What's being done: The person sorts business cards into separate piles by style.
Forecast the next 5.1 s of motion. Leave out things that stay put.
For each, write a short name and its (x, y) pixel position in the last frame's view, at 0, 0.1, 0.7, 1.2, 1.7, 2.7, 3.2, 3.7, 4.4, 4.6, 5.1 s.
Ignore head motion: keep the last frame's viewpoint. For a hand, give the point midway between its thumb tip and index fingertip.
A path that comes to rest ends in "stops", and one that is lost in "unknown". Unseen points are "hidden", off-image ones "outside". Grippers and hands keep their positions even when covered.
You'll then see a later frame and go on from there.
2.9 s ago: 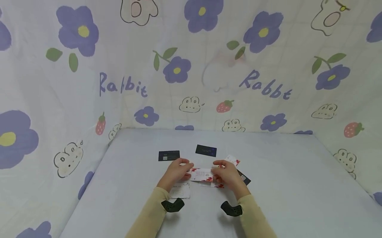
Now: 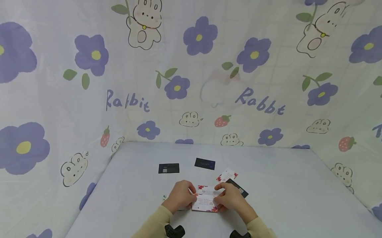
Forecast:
left hand: (197, 190) (197, 190) (198, 187) (198, 186) (197, 185) (167, 160) (165, 159) (165, 159) (176, 161) (187, 166) (201, 173)
right hand: (215, 188) (215, 188) (215, 188) (216, 188) (216, 187) (239, 165) (242, 165) (242, 165) (237, 167) (231, 170) (225, 175)

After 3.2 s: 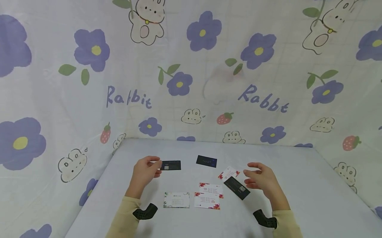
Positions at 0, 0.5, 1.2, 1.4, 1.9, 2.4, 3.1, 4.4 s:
left hand: (167, 156) (166, 156) (177, 159) (189, 164) (203, 171) (203, 171) (202, 170) (201, 167)
right hand: (244, 164) (244, 164) (239, 165) (233, 168) (227, 173) (225, 172) (225, 173) (222, 171)

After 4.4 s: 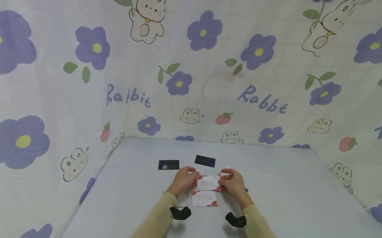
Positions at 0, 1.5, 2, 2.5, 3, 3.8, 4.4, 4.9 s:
white business card with red flowers: (209, 183) (205, 196) (205, 198) (205, 198) (208, 199) stops
left hand: (199, 167) (196, 180) (196, 182) (196, 181) (191, 176) (168, 161) (167, 162) (171, 162)
right hand: (220, 171) (216, 181) (216, 183) (215, 184) (218, 181) (245, 170) (249, 169) (249, 168)

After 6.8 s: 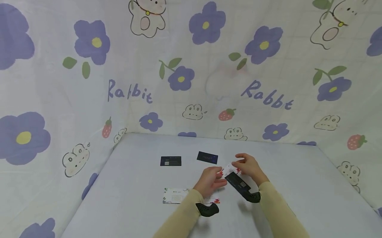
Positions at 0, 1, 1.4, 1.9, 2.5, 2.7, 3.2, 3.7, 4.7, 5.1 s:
white business card with red flowers: (229, 171) (231, 170) (232, 170) (232, 171) (233, 167) (233, 166) (233, 165) (231, 174) (207, 189) (206, 192)
left hand: (221, 163) (217, 161) (219, 160) (218, 160) (219, 153) (219, 150) (220, 148) (220, 161) (198, 176) (196, 178)
right hand: (233, 156) (234, 155) (236, 156) (239, 161) (243, 158) (243, 158) (242, 159) (240, 165) (219, 179) (217, 182)

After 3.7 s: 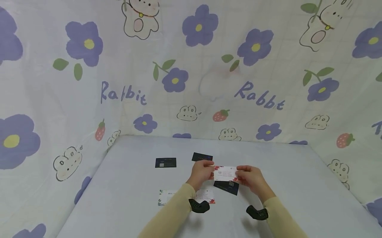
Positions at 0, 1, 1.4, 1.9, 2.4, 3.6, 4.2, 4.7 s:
white business card with red flowers: (226, 174) (202, 190) (200, 193) (201, 195) (200, 196) (205, 197) stops
left hand: (215, 161) (193, 177) (191, 179) (191, 179) (191, 178) (181, 162) (183, 162) (201, 160)
right hand: (234, 165) (214, 179) (212, 183) (212, 183) (212, 184) (236, 167) (236, 168) (242, 171)

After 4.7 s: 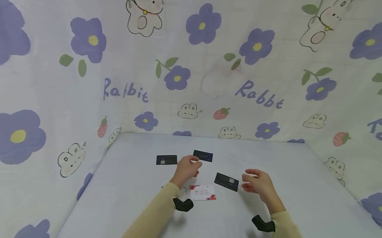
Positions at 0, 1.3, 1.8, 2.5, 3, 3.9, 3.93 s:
black business card with QR code: (227, 182) (230, 181) (230, 182) (232, 180) (235, 183) (231, 192) (231, 192)
left hand: (202, 158) (219, 165) (219, 165) (221, 164) (222, 168) (221, 177) (221, 177)
right hand: (242, 168) (242, 171) (240, 172) (241, 171) (244, 172) (241, 178) (241, 178)

